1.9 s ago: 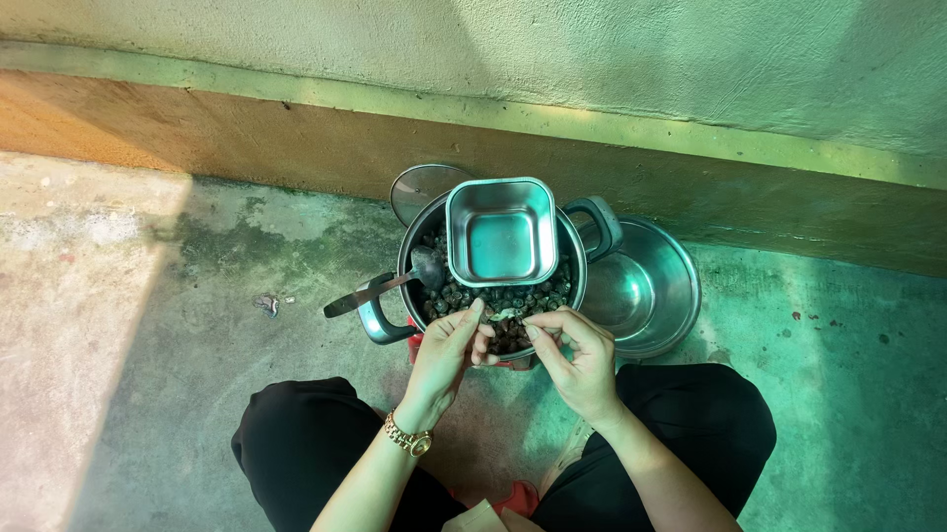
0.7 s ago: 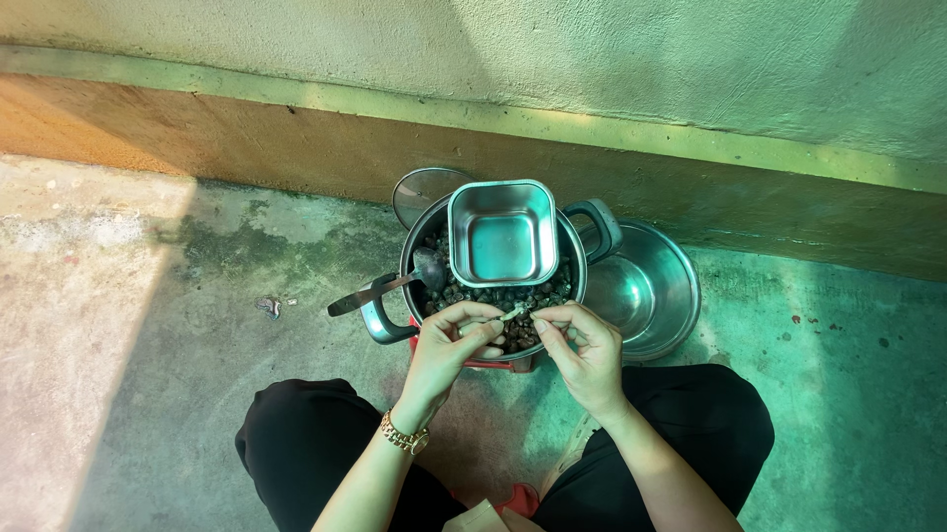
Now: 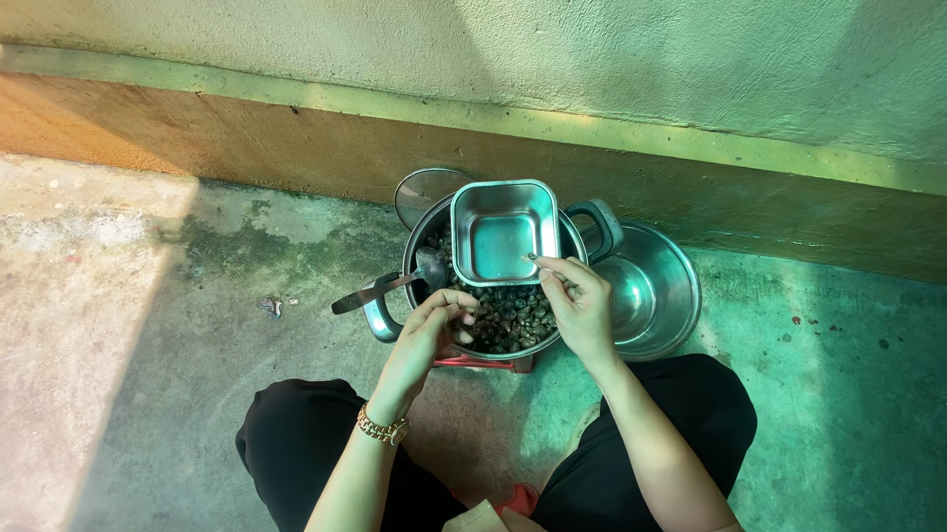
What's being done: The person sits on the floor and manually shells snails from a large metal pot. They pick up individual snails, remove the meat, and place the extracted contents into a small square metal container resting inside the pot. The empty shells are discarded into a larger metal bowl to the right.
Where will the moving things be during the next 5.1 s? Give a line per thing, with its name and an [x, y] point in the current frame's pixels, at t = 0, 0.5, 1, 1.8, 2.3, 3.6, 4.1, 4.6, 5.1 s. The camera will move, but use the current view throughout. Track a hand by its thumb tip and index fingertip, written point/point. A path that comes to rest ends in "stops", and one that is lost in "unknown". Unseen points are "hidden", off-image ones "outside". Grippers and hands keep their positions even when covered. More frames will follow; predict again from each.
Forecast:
thin metal pick: [536, 260] [540, 277] [526, 306] [516, 309] [514, 308] [524, 297] [533, 292] [659, 279] [602, 270]
piece of snail meat: [528, 257] [486, 260] stops
small dark snail shell: hidden hidden [482, 304] [503, 307] [500, 302] [488, 303] [494, 301] [629, 341] [636, 324]
piece of snail meat: hidden hidden hidden hidden hidden [511, 294] [523, 285] [653, 269] [594, 267]
left hand: [454, 302]/[476, 303] [480, 340]/[465, 334] [469, 299]/[485, 299] [489, 318]/[496, 298] [487, 312]/[493, 291] [474, 300]/[495, 316] [476, 306]/[488, 296] [608, 345]/[616, 339] [644, 365]/[642, 347]
right hand: [541, 273]/[534, 257] [546, 283]/[542, 274] [536, 313]/[531, 310] [526, 318]/[523, 310] [525, 319]/[521, 312] [536, 306]/[528, 301] [547, 303]/[539, 299] [670, 289]/[665, 285] [617, 284]/[608, 276]

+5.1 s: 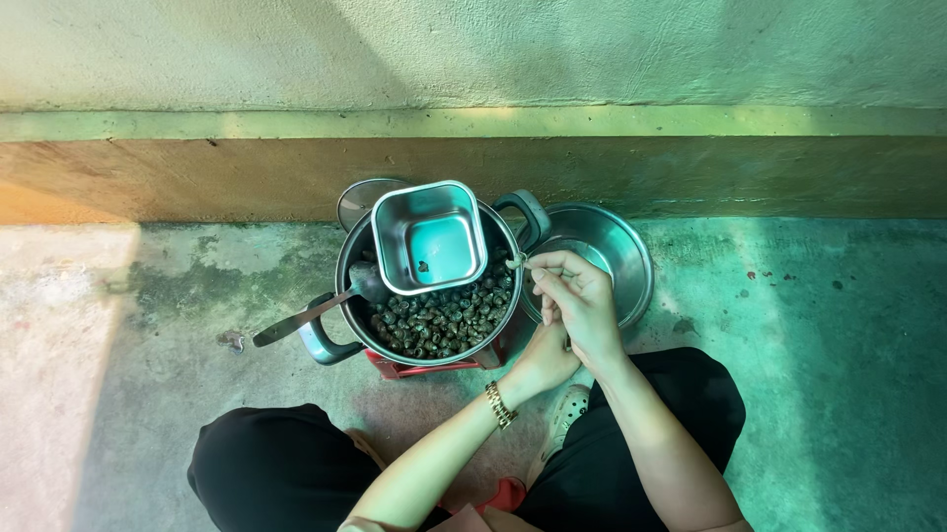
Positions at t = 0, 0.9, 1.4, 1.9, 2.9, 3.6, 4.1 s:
thin metal pick: [522, 265] [472, 297] [444, 314] [433, 322] [434, 312] [436, 308] hidden
small dark snail shell: [570, 310] [570, 273] stops
piece of snail meat: [512, 263] [440, 271] stops
small dark snail shell: hidden hidden [424, 312] [425, 317] [426, 308] [414, 300] [382, 305]
left hand: [590, 348]/[588, 330] [418, 339]/[409, 322] [413, 328]/[417, 303] [415, 327]/[420, 309] [409, 314]/[422, 308] [403, 305]/[422, 321] [364, 302]/[383, 303]
right hand: [538, 276]/[530, 269] [472, 274]/[461, 240] [458, 320]/[452, 314] [445, 331]/[438, 326] [442, 321]/[440, 315] [449, 321]/[444, 314] [462, 275]/[456, 235]

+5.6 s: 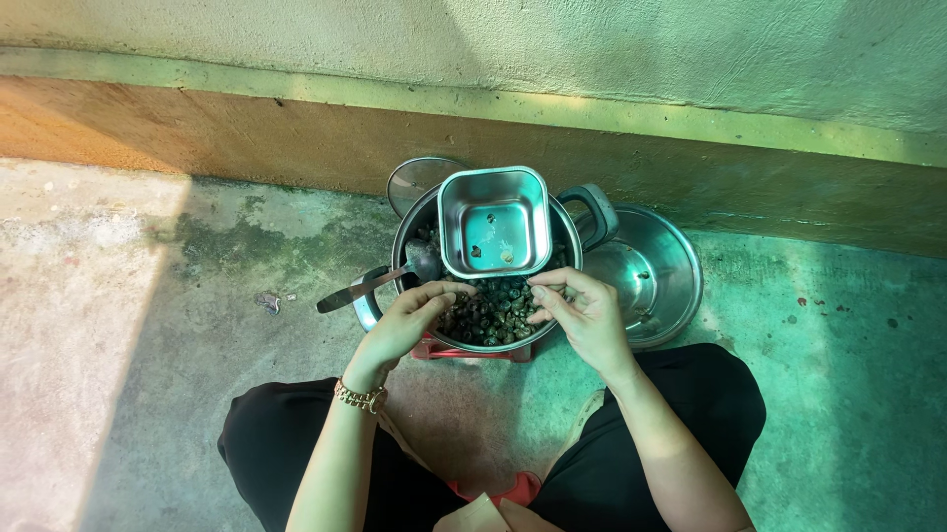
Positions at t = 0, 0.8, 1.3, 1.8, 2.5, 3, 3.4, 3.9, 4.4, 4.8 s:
thin metal pick: [524, 284] [500, 305] [498, 301] [497, 297] [493, 299] [498, 297] [500, 299] [498, 308] stops
small dark snail shell: hidden [490, 300] [486, 297] [485, 293] [468, 286] [465, 285] [465, 287] [485, 301] stops
left hand: [450, 301]/[472, 297] [479, 307]/[487, 293] [478, 305]/[482, 288] [475, 301]/[480, 288] [456, 280]/[471, 309] [454, 279]/[463, 310] [454, 282]/[472, 301] [480, 303]/[484, 298] [492, 324]/[488, 302] [488, 316]/[488, 304]
right hand: [538, 291]/[528, 281] [509, 309]/[506, 304] [508, 311]/[506, 306] [504, 306]/[503, 302] [503, 310]/[499, 305] [508, 308]/[504, 302] [508, 309]/[507, 302] stops

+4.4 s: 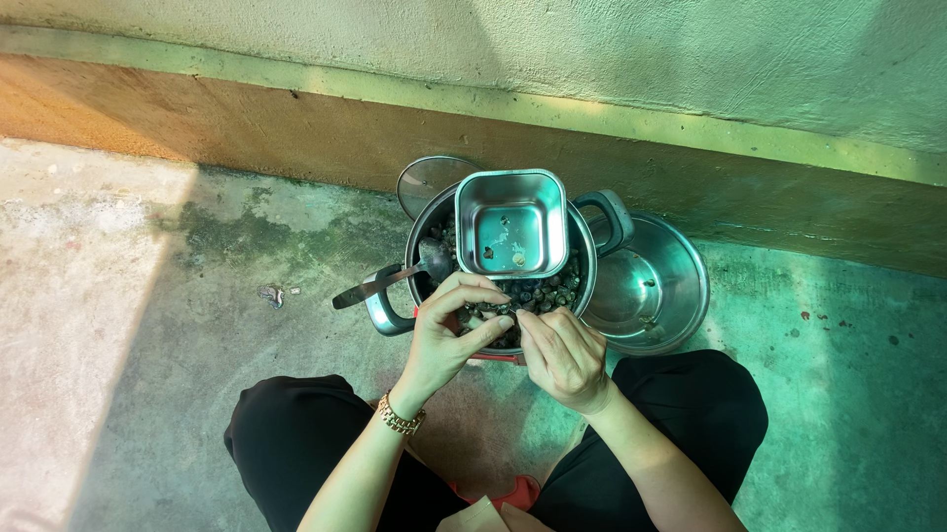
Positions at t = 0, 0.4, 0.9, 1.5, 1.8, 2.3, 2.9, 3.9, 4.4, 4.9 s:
thin metal pick: [515, 310] [513, 310] [509, 308] [531, 294] [544, 259] hidden hidden [592, 290] [518, 307] [514, 307]
small dark snail shell: [506, 307] [509, 305] [497, 302] [484, 299] [482, 298] [611, 376] [648, 258] hidden hidden hidden
piece of snail meat: hidden hidden hidden [525, 295] [533, 244] [487, 241] stops
left hand: [506, 325]/[503, 302] [502, 317]/[503, 305] [485, 296]/[497, 297] [480, 294]/[493, 269] [476, 293]/[484, 257] [611, 352]/[634, 354] [635, 366]/[646, 341] [525, 319]/[513, 307] [501, 323]/[500, 305] [496, 321]/[498, 304]
right hand: [527, 317]/[522, 310] [524, 317]/[522, 309] [519, 315]/[518, 308] [538, 302]/[535, 293] [549, 266]/[537, 249] [714, 265]/[717, 238] [767, 287]/[766, 266] [605, 296]/[596, 291] [532, 316]/[527, 307] [528, 316]/[523, 308]

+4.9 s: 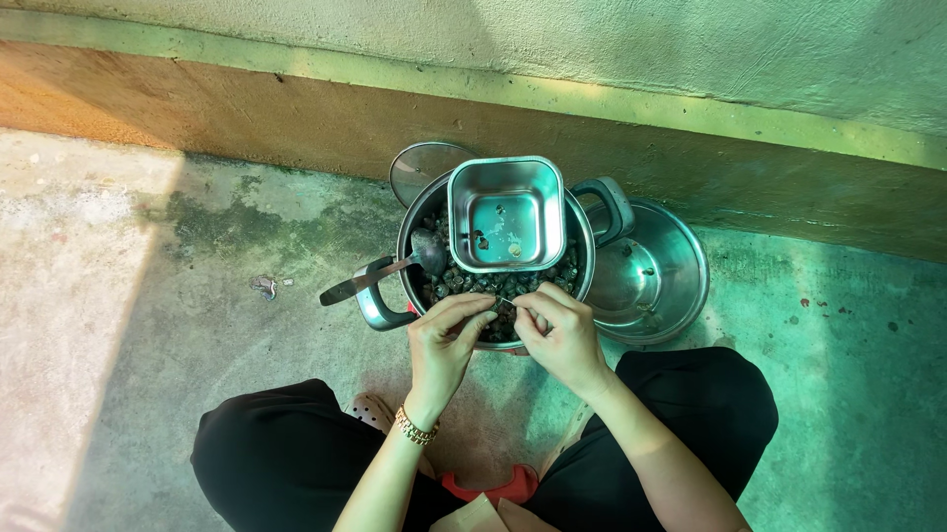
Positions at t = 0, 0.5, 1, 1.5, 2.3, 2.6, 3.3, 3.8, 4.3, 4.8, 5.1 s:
small dark snail shell: [497, 304] [491, 296] [494, 299] [498, 301] [473, 292] [470, 292] [477, 308] hidden hidden hidden hidden
piece of snail meat: hidden hidden hidden hidden [492, 297] [498, 297] [508, 290] [501, 239] stops
left hand: [489, 316]/[490, 299] [482, 309]/[483, 291] [487, 310]/[488, 295] [491, 314]/[492, 297] [459, 290]/[475, 315] [458, 288]/[471, 315] [495, 302]/[502, 296] [491, 312]/[490, 304] [497, 319]/[488, 309] [488, 299]/[500, 281] [494, 302]/[501, 287]
right hand: [522, 311]/[516, 303] [520, 313]/[515, 310] [524, 313]/[519, 310] [516, 312]/[514, 306] [516, 311]/[512, 306] [521, 309]/[517, 304] [530, 303]/[523, 300] [550, 256]/[537, 225] [570, 275]/[565, 242] [530, 307]/[522, 302] [529, 304]/[524, 294]

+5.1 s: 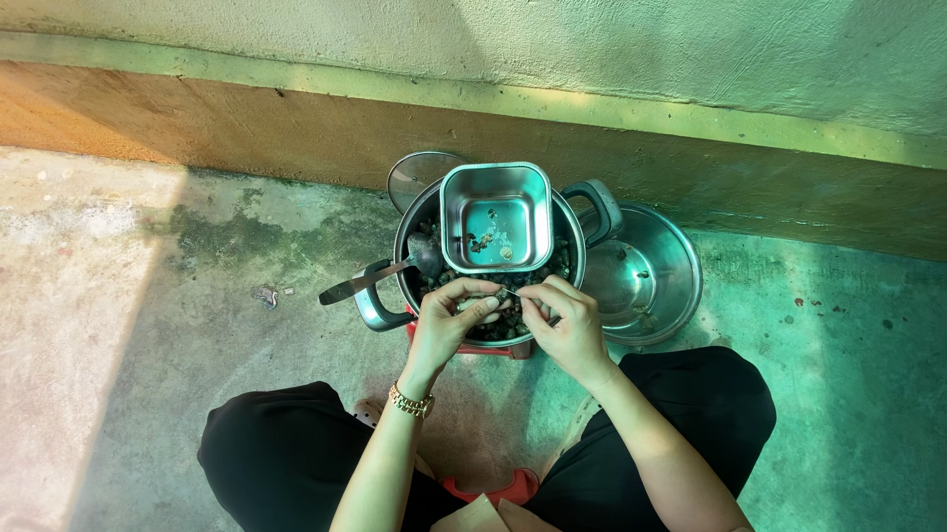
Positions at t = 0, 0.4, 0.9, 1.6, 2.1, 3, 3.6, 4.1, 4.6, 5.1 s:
small dark snail shell: [502, 294] [496, 289] [500, 286] [480, 284] [476, 284] hidden hidden hidden hidden hidden
piece of snail meat: hidden hidden hidden [497, 290] [511, 282] [489, 227] stops
left hand: [490, 301]/[497, 287] [487, 296]/[492, 280] [491, 296]/[495, 283] [471, 282]/[481, 305] [467, 280]/[477, 303] [508, 293]/[506, 296] [498, 298]/[498, 291] [494, 305]/[500, 283] [500, 309]/[503, 284] [475, 288]/[497, 311]
right hand: [523, 303]/[519, 293] [525, 304]/[519, 297] [517, 303]/[515, 297] [516, 304]/[511, 300] [529, 299]/[524, 294] [586, 276]/[580, 245] [538, 309]/[535, 305] [530, 306]/[526, 301] [527, 306]/[525, 300] [519, 308]/[510, 300]

